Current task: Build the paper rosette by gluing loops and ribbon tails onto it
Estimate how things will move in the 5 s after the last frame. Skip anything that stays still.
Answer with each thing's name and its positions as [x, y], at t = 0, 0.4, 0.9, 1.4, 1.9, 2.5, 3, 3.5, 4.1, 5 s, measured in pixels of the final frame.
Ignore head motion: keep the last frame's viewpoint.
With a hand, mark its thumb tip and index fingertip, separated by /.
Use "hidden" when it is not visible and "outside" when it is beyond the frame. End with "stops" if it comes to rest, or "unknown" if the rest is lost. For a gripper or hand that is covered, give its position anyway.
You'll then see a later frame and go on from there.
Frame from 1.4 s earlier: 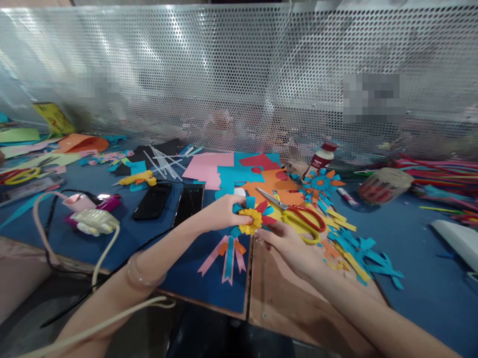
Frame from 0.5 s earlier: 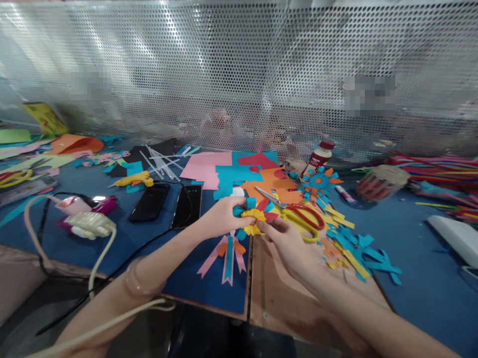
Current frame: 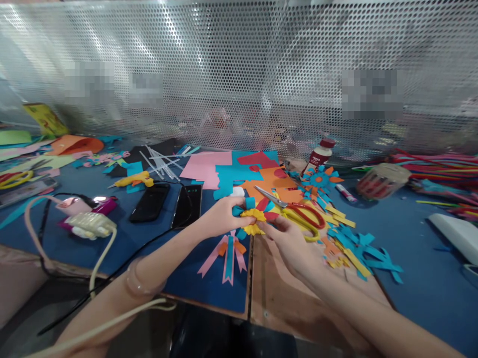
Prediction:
paper rosette with yellow center: [253, 221] [241, 216] [233, 228] [233, 230] [232, 230] [232, 231] [232, 232] [236, 211] [247, 219] [252, 219]
left hand: [255, 219]/[249, 216] [243, 217]/[239, 204] [233, 227]/[232, 218] [234, 228]/[233, 218] [236, 226]/[231, 219] [235, 226]/[230, 221] [234, 226]/[230, 218] [234, 203]/[233, 194] [245, 210]/[244, 197] [250, 216]/[247, 197]
right hand: [259, 218]/[256, 212] [271, 218]/[267, 213] [274, 215]/[271, 213] [268, 220]/[264, 219] [245, 253]/[242, 248] [243, 251]/[239, 246] [244, 252]/[239, 246] [261, 231]/[265, 226] [255, 220]/[252, 216] [259, 220]/[256, 219]

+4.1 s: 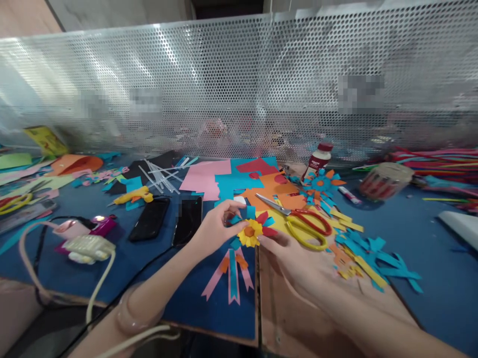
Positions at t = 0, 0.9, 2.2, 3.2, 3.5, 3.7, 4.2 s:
paper rosette with yellow center: [250, 233] [254, 232] [256, 232] [229, 226] stops
yellow hot glue gun: [134, 196] [134, 196] [134, 196] [121, 201] [112, 161] [101, 109] [357, 183]
left hand: [247, 223]/[245, 209] [253, 230]/[248, 209] [251, 230]/[247, 212] [161, 186]/[153, 189] unknown
right hand: [258, 234]/[255, 229] [263, 234]/[259, 232] [263, 233]/[258, 232] [250, 219]/[252, 215] [259, 199]/[255, 193] [235, 162]/[220, 182] [314, 199]/[298, 196]

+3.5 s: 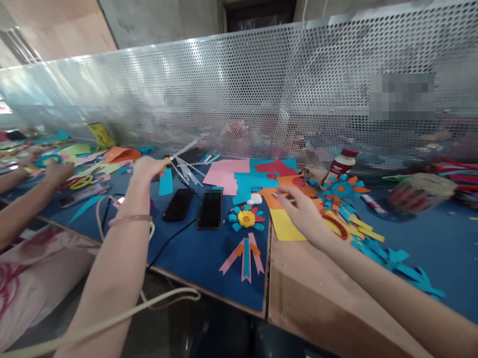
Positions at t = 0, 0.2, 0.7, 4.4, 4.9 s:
yellow hot glue gun: [157, 155] [157, 115] [358, 186] hidden hidden
orange paper loop: [255, 251] [255, 251] hidden [259, 314] [252, 326]
right hand: [276, 195]/[272, 190] [260, 160]/[244, 177] [323, 192]/[311, 190] unknown

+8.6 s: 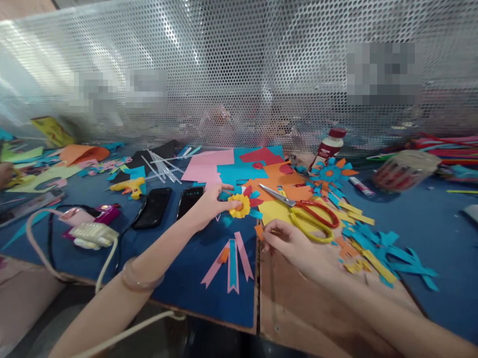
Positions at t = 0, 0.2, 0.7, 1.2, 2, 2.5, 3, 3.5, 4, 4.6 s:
paper rosette with yellow center: [239, 206] [242, 209] [245, 216] [250, 221] [251, 224] [250, 223] [250, 223] [251, 223] [252, 223] [254, 227]
left hand: [241, 205]/[235, 191] [246, 208]/[236, 193] [253, 217]/[244, 206] [260, 222]/[253, 210] [259, 223]/[254, 212] [259, 223]/[254, 212] [259, 221]/[253, 211] [259, 223]/[255, 210] [259, 223]/[256, 209] [260, 224]/[255, 216]
right hand: [262, 234]/[267, 239] [264, 233]/[268, 237] [267, 231]/[267, 235] [270, 231]/[266, 236] [267, 232]/[262, 235] [266, 231]/[264, 236] [262, 233]/[259, 231] [264, 234]/[260, 234] [264, 234]/[262, 232] [261, 230]/[256, 228]

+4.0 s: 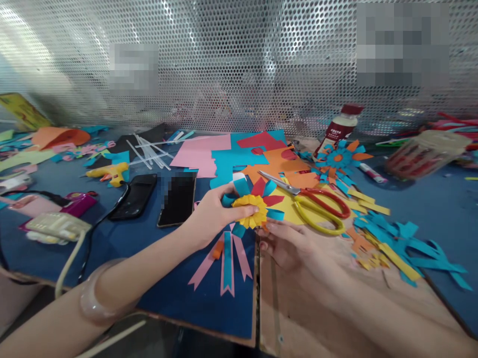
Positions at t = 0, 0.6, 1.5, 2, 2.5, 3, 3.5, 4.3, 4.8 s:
paper rosette with yellow center: [251, 211] [254, 215] [251, 212] [254, 217] [255, 217] [257, 219] [254, 217] [240, 206] [236, 210]
left hand: [261, 210]/[256, 194] [261, 212]/[255, 202] [260, 210]/[255, 196] [263, 213]/[259, 202] [263, 213]/[258, 204] [263, 215]/[258, 203] [261, 214]/[256, 202] [246, 203]/[237, 187] [234, 204]/[225, 204]
right hand: [267, 224]/[264, 222] [263, 219]/[256, 216] [263, 230]/[258, 213] [266, 222]/[259, 216] [264, 218]/[257, 212] [267, 221]/[260, 215] [264, 221]/[257, 214] [281, 209]/[274, 210] [278, 213]/[277, 204]

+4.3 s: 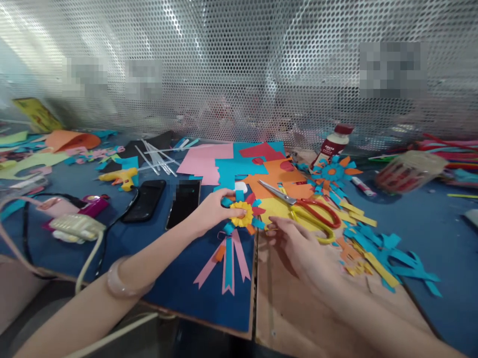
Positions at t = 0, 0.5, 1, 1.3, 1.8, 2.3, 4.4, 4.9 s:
yellow hot glue gun: [120, 176] [120, 176] [120, 176] [120, 176] [113, 176] [110, 128] hidden hidden
orange paper loop: [219, 254] [219, 254] [220, 250] [163, 231] [85, 245] [71, 251] [150, 260] [150, 258]
left hand: [247, 212]/[239, 196] [236, 212]/[229, 212] [222, 254]/[212, 255] [163, 237]/[160, 239] [85, 254]/[94, 249] [64, 259]/[86, 259] [147, 278]/[150, 277] [147, 276]/[150, 277]
right hand: [277, 218]/[272, 219] [275, 222]/[275, 213] [271, 223]/[270, 211] [175, 186]/[175, 184] [87, 164]/[97, 165] [27, 136]/[54, 156] unknown

